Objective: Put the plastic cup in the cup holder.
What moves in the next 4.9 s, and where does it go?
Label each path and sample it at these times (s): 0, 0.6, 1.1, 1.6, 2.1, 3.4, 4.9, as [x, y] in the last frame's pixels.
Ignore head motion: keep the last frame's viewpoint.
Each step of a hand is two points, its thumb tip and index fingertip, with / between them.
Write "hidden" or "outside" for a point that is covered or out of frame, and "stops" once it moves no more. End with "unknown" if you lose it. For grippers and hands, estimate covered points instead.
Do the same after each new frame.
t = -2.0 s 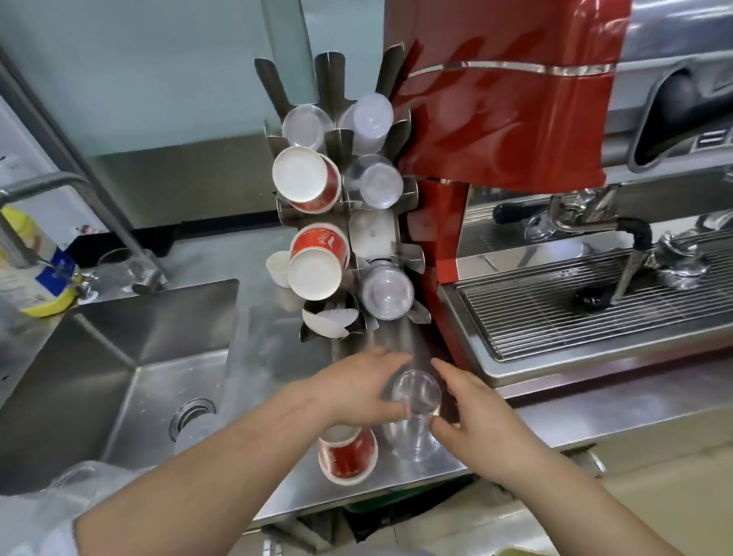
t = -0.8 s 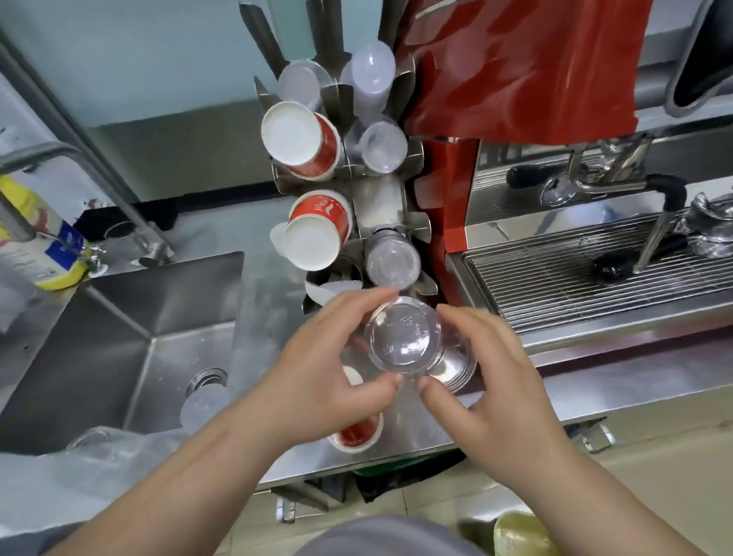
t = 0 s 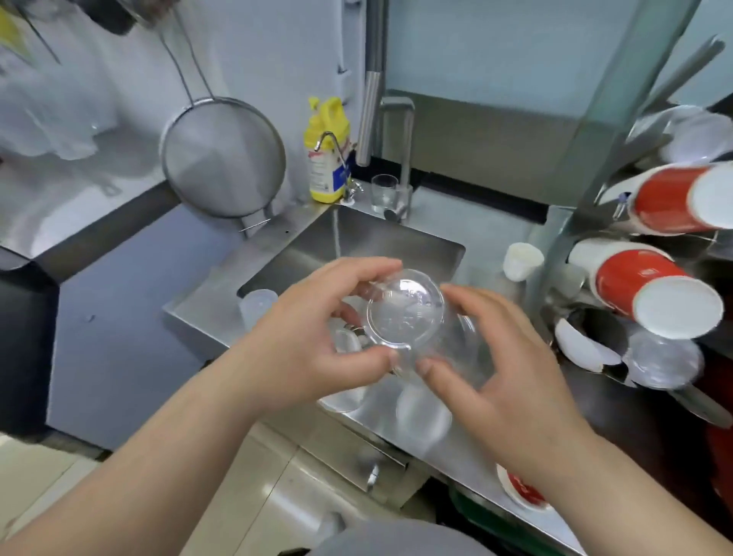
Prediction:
clear plastic cup: [415, 321] [340, 327] [346, 356] [347, 372] [351, 368] [343, 383] [343, 383]
frosted plastic cup: [423, 413] [423, 413] [423, 413] [423, 413] [423, 413] [433, 396] [227, 237]
left hand: [396, 354]/[409, 264] [308, 331]/[330, 265] [328, 356]/[341, 300] [332, 367]/[345, 321] [338, 369]/[350, 317] [435, 406]/[463, 358] [226, 226]/[226, 177]
right hand: [419, 365]/[430, 289] [327, 346]/[330, 292] [334, 367]/[343, 323] [343, 378]/[349, 333] [345, 373]/[350, 331] [422, 432]/[439, 388] [252, 283]/[256, 230]

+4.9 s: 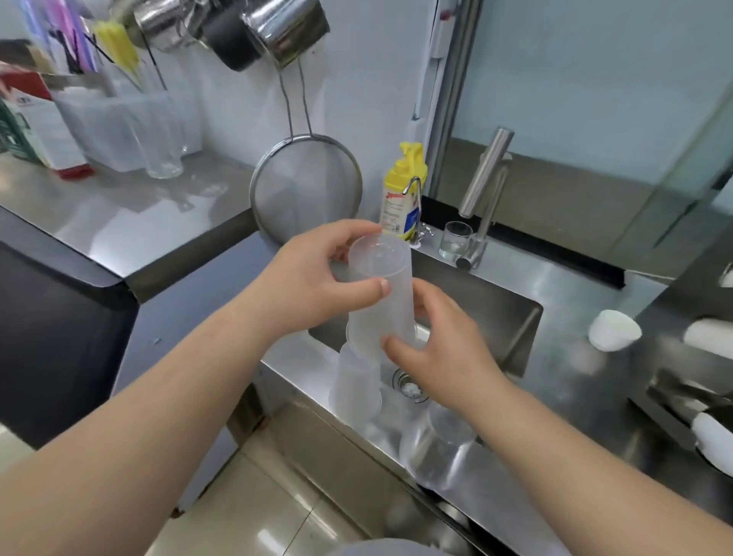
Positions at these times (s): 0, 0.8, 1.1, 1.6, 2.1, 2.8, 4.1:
frosted plastic cup: [380, 292] [355, 345] [352, 364] [352, 375] [354, 375] [349, 394] outside
frosted plastic cup: [356, 384] [356, 384] [356, 384] [356, 384] [356, 384] [344, 415] [642, 238]
left hand: [387, 281]/[385, 227] [366, 346]/[362, 293] [359, 367]/[358, 315] [359, 377]/[359, 330] [352, 385]/[351, 327] [336, 433]/[331, 395] [622, 280]/[609, 200]
right hand: [385, 340]/[392, 282] [362, 370]/[367, 324] [359, 380]/[364, 343] [364, 388]/[370, 357] [369, 386]/[368, 359] [351, 396]/[344, 345] [728, 248]/outside

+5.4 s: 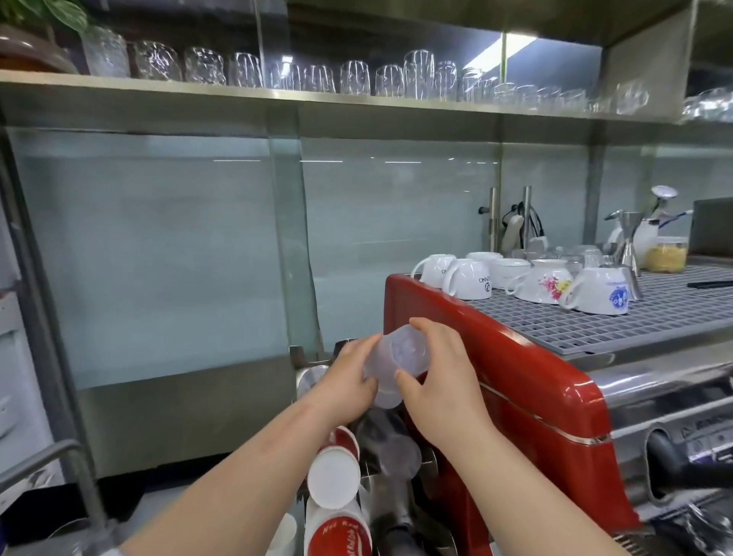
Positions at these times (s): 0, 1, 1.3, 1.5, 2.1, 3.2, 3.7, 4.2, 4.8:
frosted plastic cup: [397, 359] [380, 376] [379, 381] [378, 381] [378, 383] [382, 393] stops
left hand: [371, 380]/[380, 333] [376, 393]/[378, 354] [377, 398]/[379, 361] [379, 398]/[379, 360] [370, 399]/[375, 372] [268, 532]/[286, 496] outside outside outside
right hand: [404, 372]/[410, 318] [385, 393]/[389, 348] [385, 395]/[388, 356] [385, 393]/[388, 357] [386, 408]/[390, 374] [353, 531]/[347, 495] outside outside outside

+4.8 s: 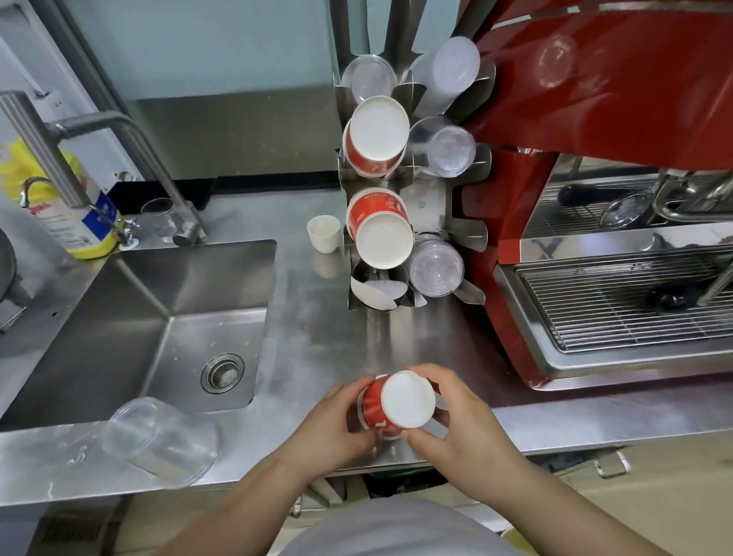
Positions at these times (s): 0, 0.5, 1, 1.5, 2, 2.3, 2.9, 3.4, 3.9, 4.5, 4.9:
clear plastic cup: [158, 440] [158, 440] [158, 440] [158, 440] [158, 440] [158, 440] [158, 440] [158, 440] [158, 440] [158, 440] [131, 449]
red paper cup: [395, 402] [386, 344] [376, 331] [394, 280] [394, 249] [389, 236] [384, 232] stops
left hand: [385, 435]/[383, 376] [374, 374]/[360, 300] [358, 365]/[333, 277] [382, 318]/[356, 221] [391, 289]/[372, 211] [389, 277]/[371, 204] [378, 266]/[368, 199] [380, 267]/[366, 198] [343, 249]/[356, 222] [144, 344]/[156, 333] [103, 447]/[119, 408]
right hand: [405, 431]/[407, 369] [396, 384]/[394, 313] [390, 384]/[389, 297] [404, 333]/[406, 255] [394, 296]/[405, 222] [392, 277]/[397, 209] [387, 265]/[388, 205] [385, 264]/[378, 197] [397, 239]/[385, 206] [206, 326]/[202, 295] [121, 443]/[122, 414]

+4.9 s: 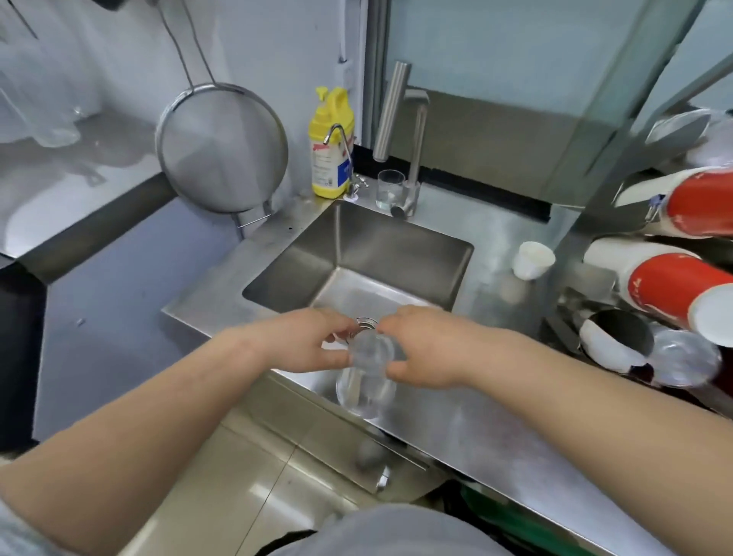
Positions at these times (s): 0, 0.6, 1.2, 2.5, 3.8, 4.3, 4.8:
clear plastic cup: [368, 369] [362, 383] [426, 413] outside outside outside outside
clear plastic cup: [365, 390] [355, 395] [405, 402] outside hidden hidden hidden
left hand: [354, 356]/[362, 331] [354, 401]/[365, 351] [395, 414]/[413, 364] outside outside outside outside
right hand: [383, 364]/[377, 339] [369, 394]/[361, 338] [430, 445]/[439, 388] outside outside outside outside

